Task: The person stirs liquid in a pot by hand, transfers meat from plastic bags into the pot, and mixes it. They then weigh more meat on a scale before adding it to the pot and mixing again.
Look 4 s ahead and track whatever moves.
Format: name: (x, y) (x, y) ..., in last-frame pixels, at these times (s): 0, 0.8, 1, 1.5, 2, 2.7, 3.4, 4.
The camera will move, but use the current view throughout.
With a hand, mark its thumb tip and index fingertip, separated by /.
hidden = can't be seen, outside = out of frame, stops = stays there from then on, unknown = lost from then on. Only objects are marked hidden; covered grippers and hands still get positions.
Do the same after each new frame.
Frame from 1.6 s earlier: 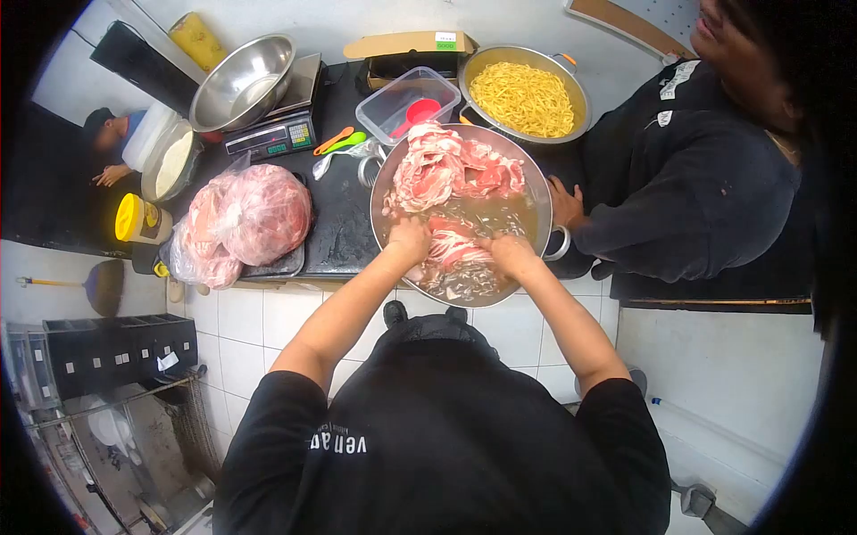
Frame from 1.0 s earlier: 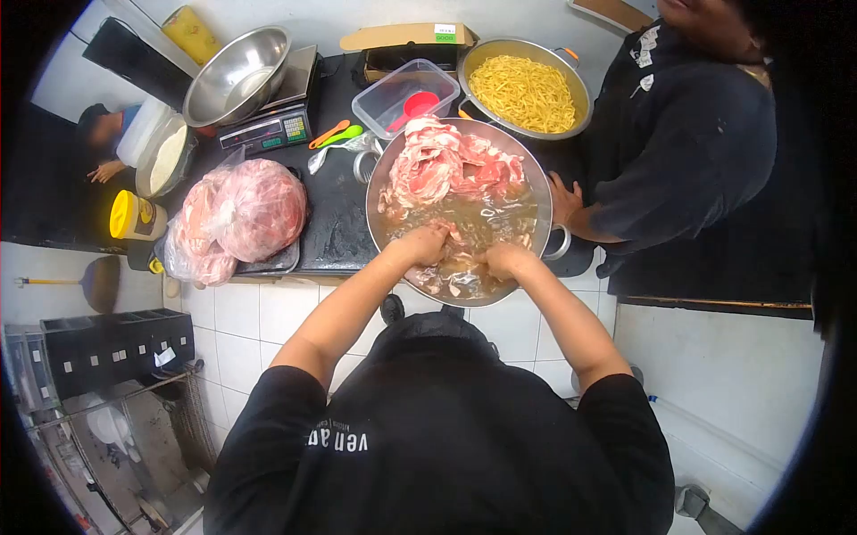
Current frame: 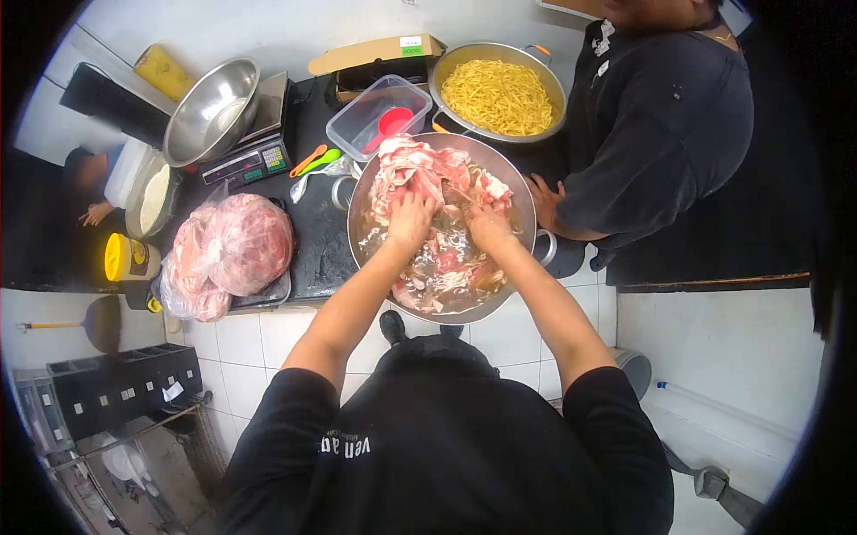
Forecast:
batch of wet sliced meat: (442, 210) (433, 219) (434, 225) (436, 228) (434, 226) (434, 226) (434, 226) (436, 235)
left hand: (425, 213)/(426, 201) (411, 183)/(410, 153) (404, 216)/(395, 185) (427, 243)/(395, 210) (423, 282)/(409, 234) (397, 258)/(384, 230) (371, 218)/(378, 194) (341, 155)/(345, 147)
right hand: (472, 224)/(469, 216) (445, 179)/(432, 153) (452, 191)/(436, 170) (424, 203)/(415, 188) (468, 269)/(455, 250) (463, 280)/(455, 269) (455, 270)/(455, 261) (423, 171)/(421, 160)

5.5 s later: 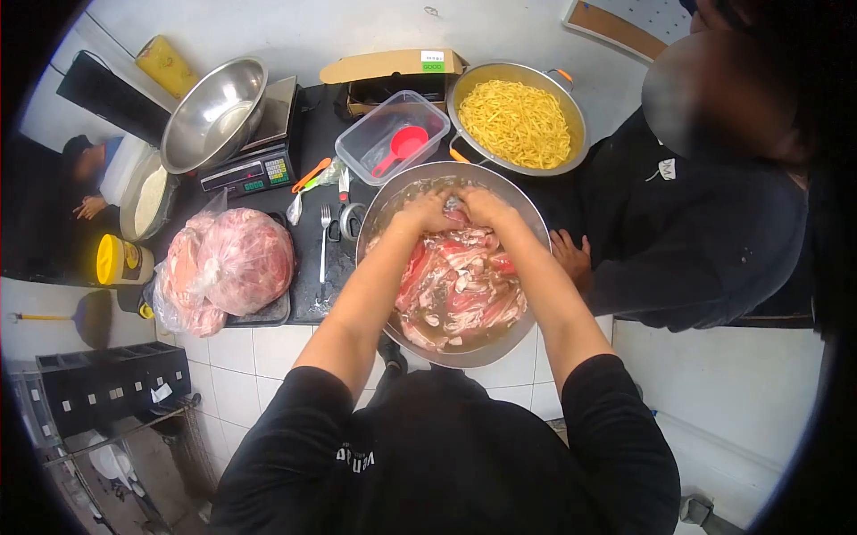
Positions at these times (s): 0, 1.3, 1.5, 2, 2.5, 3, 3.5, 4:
left hand: (457, 226)/(452, 184) (409, 284)/(422, 258) (413, 252)/(420, 223) (413, 290)/(419, 264) (407, 299)/(401, 283) (415, 311)/(421, 294) (416, 295)/(406, 267) (412, 296)/(405, 270)
right hand: (460, 198)/(455, 187) (457, 295)/(462, 269) (447, 317)/(445, 290) (459, 333)/(459, 308) (461, 315)/(462, 296) (471, 315)/(480, 315) (462, 284)/(459, 271) (451, 290)/(439, 268)

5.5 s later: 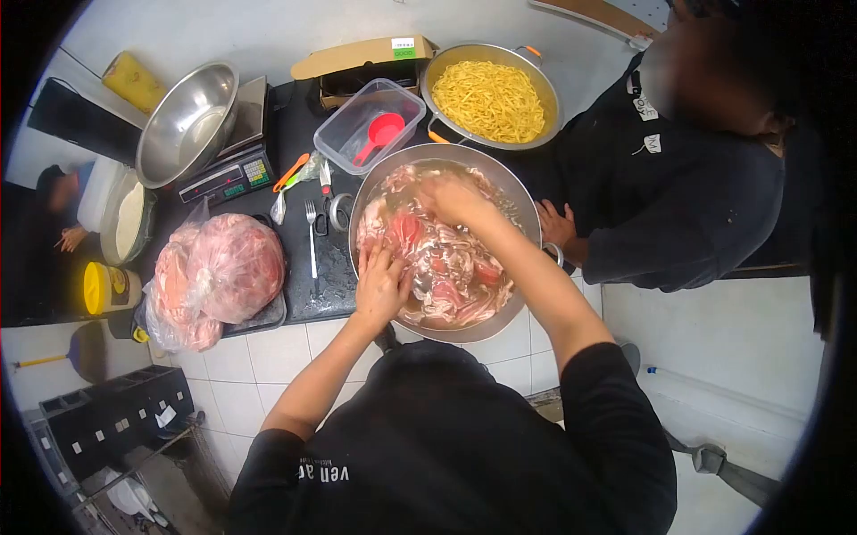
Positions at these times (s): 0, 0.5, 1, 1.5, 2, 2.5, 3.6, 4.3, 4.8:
left hand: (410, 269)/(406, 261) (408, 269)/(405, 261) (408, 268)/(408, 260) (383, 283)/(389, 264) (343, 308)/(337, 287) (308, 339)/(290, 319) (193, 278)/(182, 266) (193, 277)/(184, 262) (196, 278)/(189, 264)
right hand: (427, 205)/(426, 190) (421, 232)/(425, 216) (431, 255)/(427, 241) (438, 286)/(433, 271) (433, 268)/(424, 252) (422, 300)/(421, 286) (199, 286)/(192, 272) (207, 287)/(204, 277) (201, 296)/(210, 287)

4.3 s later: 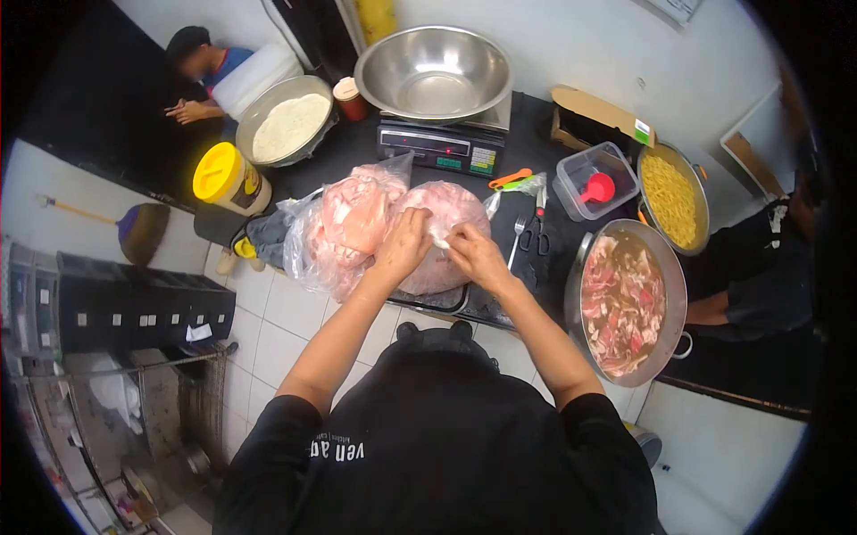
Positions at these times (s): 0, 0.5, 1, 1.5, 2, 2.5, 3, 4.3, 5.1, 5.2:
left hand: (427, 232)/(428, 212) (428, 234)/(426, 215) (409, 159)/(394, 152) (412, 185)/(407, 187) (400, 211)/(412, 188) (437, 245)/(445, 229) (446, 240)/(436, 226) (441, 231)/(434, 228) (412, 224)/(411, 213) (403, 217)/(406, 202)
right hand: (448, 252)/(447, 239) (449, 259)/(455, 254) (513, 215)/(507, 206) (472, 88)/(470, 97) (489, 159)/(487, 166) (460, 255)/(464, 235) (451, 257)/(456, 234) (469, 248)/(470, 234) (442, 249)/(444, 251) (451, 247)/(455, 250)

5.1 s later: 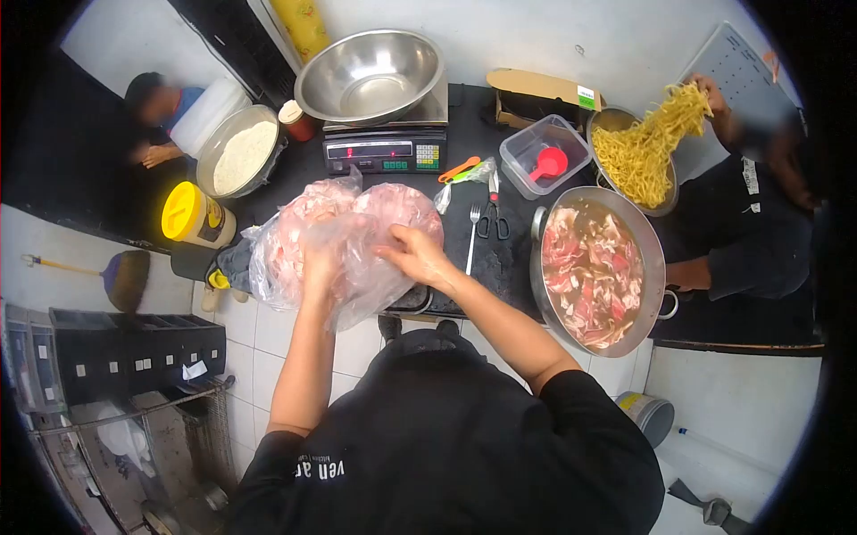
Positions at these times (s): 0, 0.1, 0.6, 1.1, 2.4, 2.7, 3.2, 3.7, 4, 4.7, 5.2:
left hand: (345, 227)/(345, 217) (334, 222)/(337, 208) (346, 286)/(354, 277) (277, 264)/(292, 258) (377, 265)/(377, 244) (397, 280)/(402, 264) (365, 263)/(363, 248) (367, 267)/(373, 251) (368, 245)/(372, 231) (373, 239)/(384, 220) (364, 233)/(374, 214)
right hand: (381, 247)/(385, 249) (389, 244)/(396, 246) (453, 184)/(438, 187) (447, 182)/(445, 178) (435, 243)/(428, 231) (427, 226)/(421, 217) (397, 246)/(392, 229) (416, 294)/(418, 295) (391, 264)/(389, 254) (390, 243)/(389, 233) (391, 254)/(388, 218)

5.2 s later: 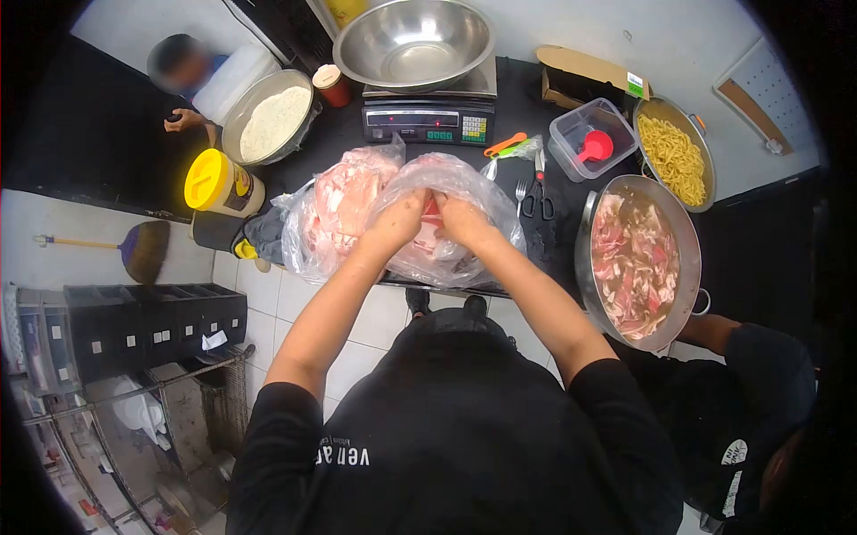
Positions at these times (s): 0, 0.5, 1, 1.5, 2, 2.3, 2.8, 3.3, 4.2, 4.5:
left hand: (414, 206)/(424, 186) (432, 223)/(428, 192) (426, 246)/(424, 211) (444, 249)/(437, 218) (448, 253)/(440, 224) (449, 261)/(444, 220) (399, 189)/(396, 176) (404, 188)/(405, 182) (391, 175)/(381, 168) (393, 174)/(394, 171)
right hand: (440, 229)/(438, 191) (433, 227)/(436, 191) (449, 241)/(447, 216) (448, 207)/(457, 206) (451, 215)/(452, 215) (465, 224)/(468, 214) (420, 221)/(413, 217) (409, 208)/(403, 201) (408, 211)/(405, 200) (405, 204)/(410, 202)

